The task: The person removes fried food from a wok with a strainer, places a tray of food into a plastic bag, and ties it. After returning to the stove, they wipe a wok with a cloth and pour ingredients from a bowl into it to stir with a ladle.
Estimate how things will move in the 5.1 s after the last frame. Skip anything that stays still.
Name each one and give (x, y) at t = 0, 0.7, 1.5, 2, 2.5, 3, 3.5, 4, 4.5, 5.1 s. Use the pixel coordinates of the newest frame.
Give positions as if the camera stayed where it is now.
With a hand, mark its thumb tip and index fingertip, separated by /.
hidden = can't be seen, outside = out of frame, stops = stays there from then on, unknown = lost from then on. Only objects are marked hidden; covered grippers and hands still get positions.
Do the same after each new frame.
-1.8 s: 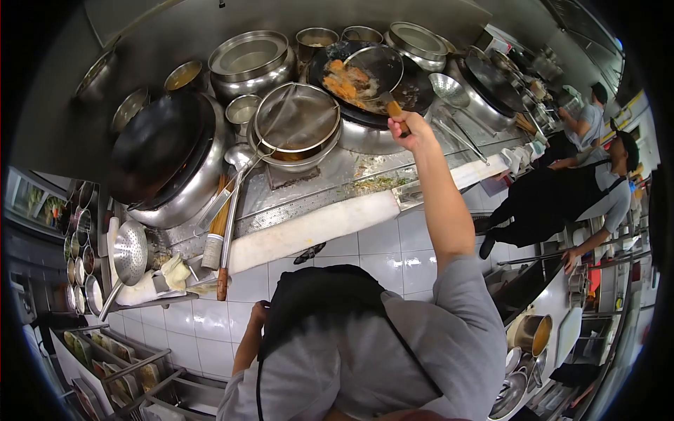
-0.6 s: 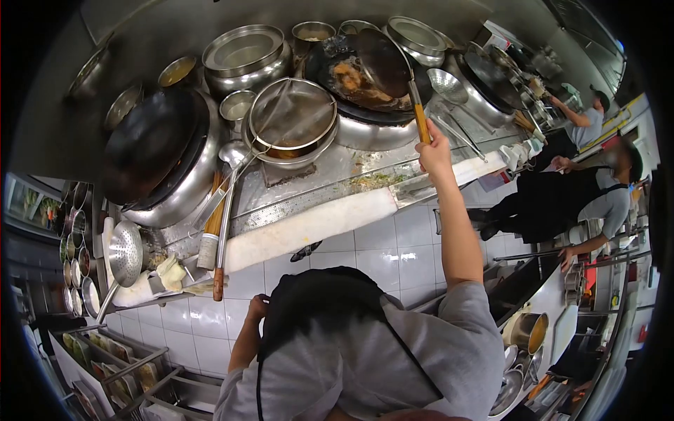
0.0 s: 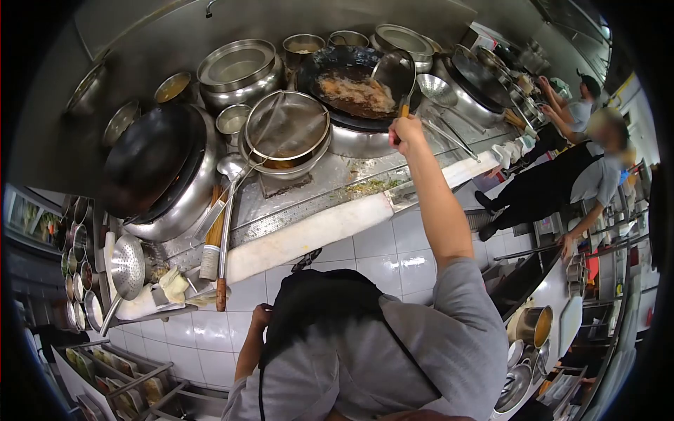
wire skimmer with wooden handle: (394, 74) (358, 78) (363, 76) (364, 96) stops
fried food pieces: (353, 92) (336, 87) (346, 93) hidden hidden hidden hidden hidden hidden hidden
long steel ladle with wooden grip: (229, 208) (229, 208) (229, 208) (229, 208) (229, 208) (229, 208) (229, 208) (229, 208) (229, 208) (234, 223)
left hand: (274, 311)/(273, 308) (273, 311)/(271, 308) (276, 315)/(273, 312) (266, 319)/(263, 315) (249, 314)/(250, 316) (258, 321)/(257, 328) (226, 323)/(227, 323) (185, 349)/(188, 345) (192, 334)/(193, 332) (196, 331)/(196, 329)
right hand: (394, 124)/(394, 118) (393, 146)/(389, 131) (383, 151)/(389, 124) (385, 172)/(389, 166) (359, 300)/(365, 305) (329, 267)/(340, 273) (335, 288)/(336, 290) (207, 233)/(198, 233) (296, 258)/(274, 249) (230, 300)/(240, 296)

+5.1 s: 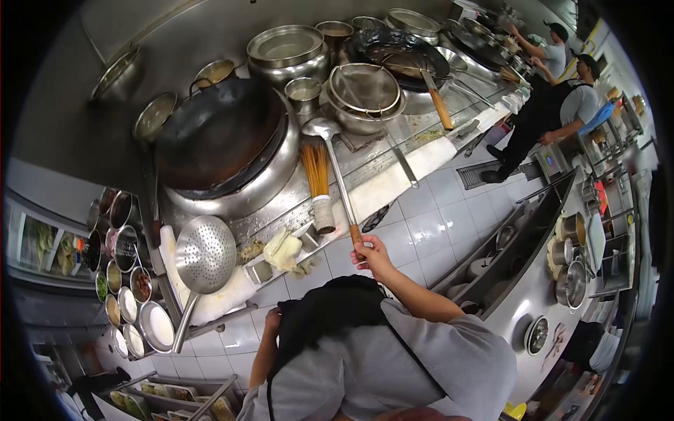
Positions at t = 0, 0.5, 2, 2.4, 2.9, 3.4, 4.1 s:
small steel bowl: (537, 335) (537, 335) (537, 335) (539, 337) (534, 338) (552, 336) (506, 303)
chopped herbs and orange vegetables: hidden hidden (541, 355) (542, 352) (536, 343) (551, 340) (503, 305)
left hand: (288, 314)/(286, 312) (337, 285)/(339, 286) (347, 315)/(342, 312) (317, 329)/(316, 327) (279, 327)/(276, 328) (318, 306)/(320, 303) (301, 253)/(289, 225)
right hand: (355, 244)/(359, 241) (386, 235)/(379, 245) (455, 331)/(452, 332) (531, 330)/(537, 339) (531, 343)/(531, 360) (545, 347)/(542, 351) (504, 323)/(504, 324)

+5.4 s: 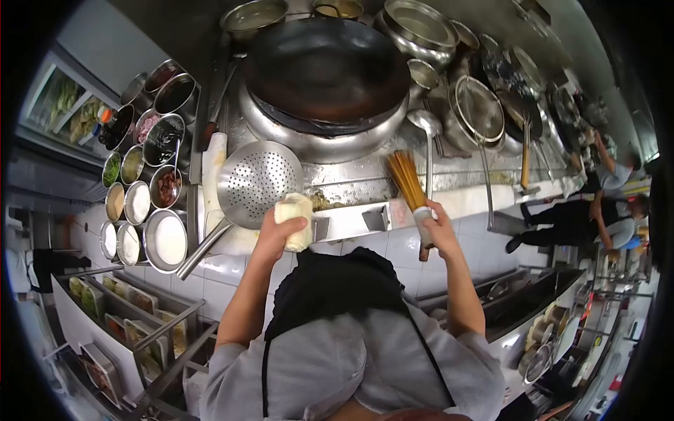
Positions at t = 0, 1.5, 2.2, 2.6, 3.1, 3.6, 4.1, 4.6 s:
small steel bowl: hidden (489, 372) (489, 372) (489, 372) (489, 372) (495, 363) (449, 244) (346, 174)
pale yellow cloth: (295, 219) (354, 136) (370, 252) (365, 283) (355, 289) (350, 306) (360, 310) (358, 321)
bamboo wok brush: (413, 196) (404, 177) (402, 209) (402, 209) (402, 209) (402, 209) hidden hidden
large black wok: (326, 69) (326, 66) (336, 127) (337, 156) (342, 157) (341, 162) (340, 174) (337, 184)
chopped herbs and orange vegetables: hidden hidden (487, 374) (487, 374) (487, 374) (492, 365) (450, 252) (316, 211)
left hand: (304, 221)/(301, 204) (360, 144)/(346, 122) (374, 263)/(368, 243) (371, 295)/(368, 277) (365, 313)/(367, 294) (360, 327)/(363, 311) (366, 324)/(363, 304) (359, 333)/(354, 317)
right hand: (422, 221)/(426, 202) (396, 199)/(411, 190) (419, 245)/(425, 235) (427, 267)/(432, 258) (474, 362)/(469, 359) (481, 371)/(479, 376) (468, 274)/(469, 281) (368, 198)/(376, 202)

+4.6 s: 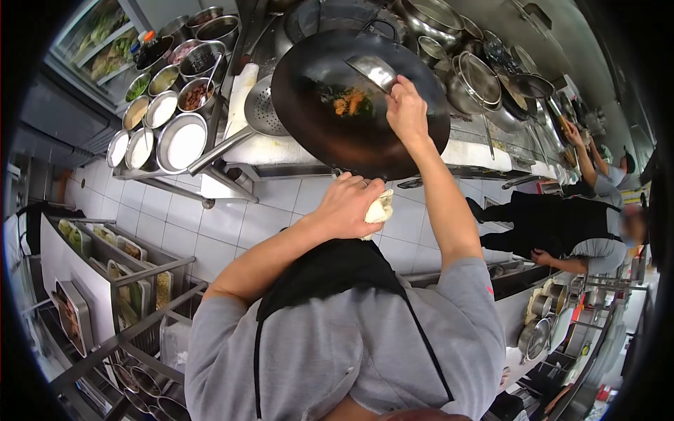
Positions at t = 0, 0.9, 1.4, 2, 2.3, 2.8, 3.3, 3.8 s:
small steel bowl: (374, 74) (381, 83) (367, 79) (406, 87) (422, 99) (501, 225) (451, 129) (408, 88)
large black wok: (358, 103) (360, 101) (361, 99) (368, 98) (377, 97) (408, 108) (389, 101) (380, 99)
chopped herbs and orange vegetables: (345, 101) (351, 105) (350, 103) (362, 94) (373, 93) (415, 118) (387, 97) (371, 98)
left hand: (379, 219)/(377, 194) (375, 217)/(377, 193) (376, 215)/(378, 192) (376, 216)/(379, 190) (382, 211)/(383, 188) (381, 217)/(386, 192) (383, 218)/(392, 197) (375, 217)/(383, 195)
right hand: (390, 96)/(397, 98) (397, 102)/(401, 101) (384, 100)/(389, 99) (417, 112)/(420, 111) (431, 125)/(433, 126) (486, 245)/(484, 245) (451, 160)/(454, 166) (423, 118)/(423, 114)

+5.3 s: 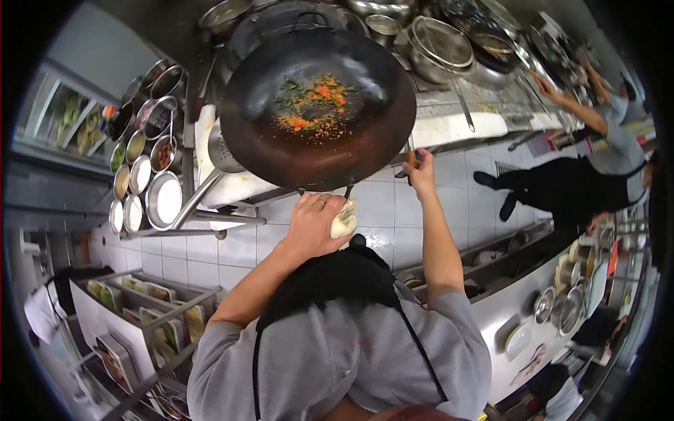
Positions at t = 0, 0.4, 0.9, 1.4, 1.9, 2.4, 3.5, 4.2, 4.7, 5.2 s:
long steel ladle with wooden grip: (410, 145) (428, 96) (363, 122) (335, 128) (361, 161) (359, 120) (346, 72) (302, 41) (312, 44) (336, 36)
pale yellow cloth: (343, 220) (331, 226) (337, 219) (337, 220) (337, 221) (339, 206) (304, 72) (245, 167) (254, 179) (269, 128)
large black wok: (318, 109) (286, 115) (270, 117) (267, 118) (270, 113) (268, 106) (259, 26) (256, 18) stops
chopped herbs and orange vegetables: (315, 107) (296, 109) (285, 109) (285, 120) (286, 118) (285, 109) (269, 37) stops
left hand: (350, 225)/(342, 203) (336, 234)/(330, 209) (342, 229)/(337, 203) (339, 230)/(336, 204) (340, 229)/(336, 204) (334, 212)/(336, 191) (308, 80)/(301, 64) (253, 164)/(246, 157) (263, 176)/(257, 166) (255, 109)/(263, 116)
right hand: (408, 161)/(413, 154) (432, 174)/(432, 174) (387, 199)/(385, 173) (389, 199)/(386, 166) (415, 255)/(415, 221) (393, 205)/(397, 172) (389, 126)/(388, 100) (326, 69)/(325, 62) (340, 70)/(337, 54) (342, 62)/(347, 49)

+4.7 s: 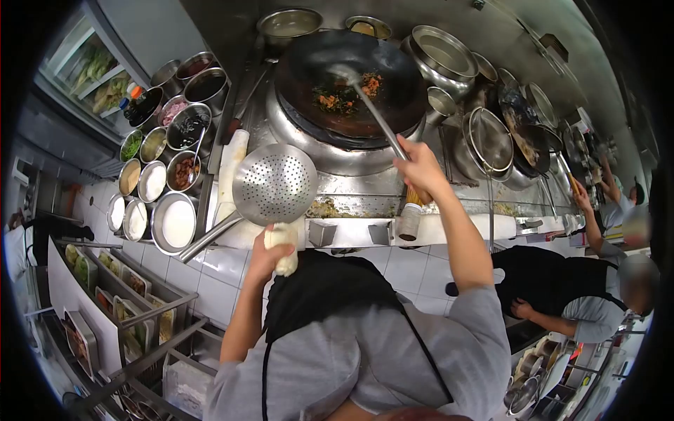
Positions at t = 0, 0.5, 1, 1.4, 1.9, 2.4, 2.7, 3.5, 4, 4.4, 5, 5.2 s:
long steel ladle with wooden grip: (379, 119) (404, 116) (392, 145) (376, 132) (401, 163) (353, 196) (375, 215) (370, 250) (369, 260) (369, 257) (367, 243) (358, 265)
pale yellow cloth: (281, 246) (309, 197) (344, 140) (349, 166) (336, 194) (332, 202) (343, 233) (341, 282) (338, 288) stops
large black wok: (351, 84) (351, 84) (352, 84) (370, 111) (322, 135) (300, 147) (317, 183) (347, 269) (362, 266) (372, 277) (346, 272) (341, 271)
chopped herbs and orange vegetables: (343, 95) (347, 102) (351, 109) (354, 117) (332, 139) (312, 152) (317, 193) (341, 247) (343, 246) (351, 250) (337, 246) (336, 248)
left hand: (292, 249)/(286, 231) (301, 174)/(305, 179) (343, 127)/(349, 130) (348, 151)/(353, 153) (337, 181)/(341, 181) (333, 191)/(336, 191) (342, 228)/(341, 223) (344, 273)/(346, 273) (342, 277)/(343, 275) stops
right hand: (399, 164)/(400, 140) (402, 152)/(409, 134) (408, 182)/(405, 157) (412, 190)/(407, 159) (393, 225)/(410, 199) (371, 281)/(386, 248) (379, 285)/(392, 257) (382, 307)/(386, 278) (375, 315)/(385, 286) (374, 314)/(385, 284) (377, 293)/(386, 261) (383, 326)/(385, 299)

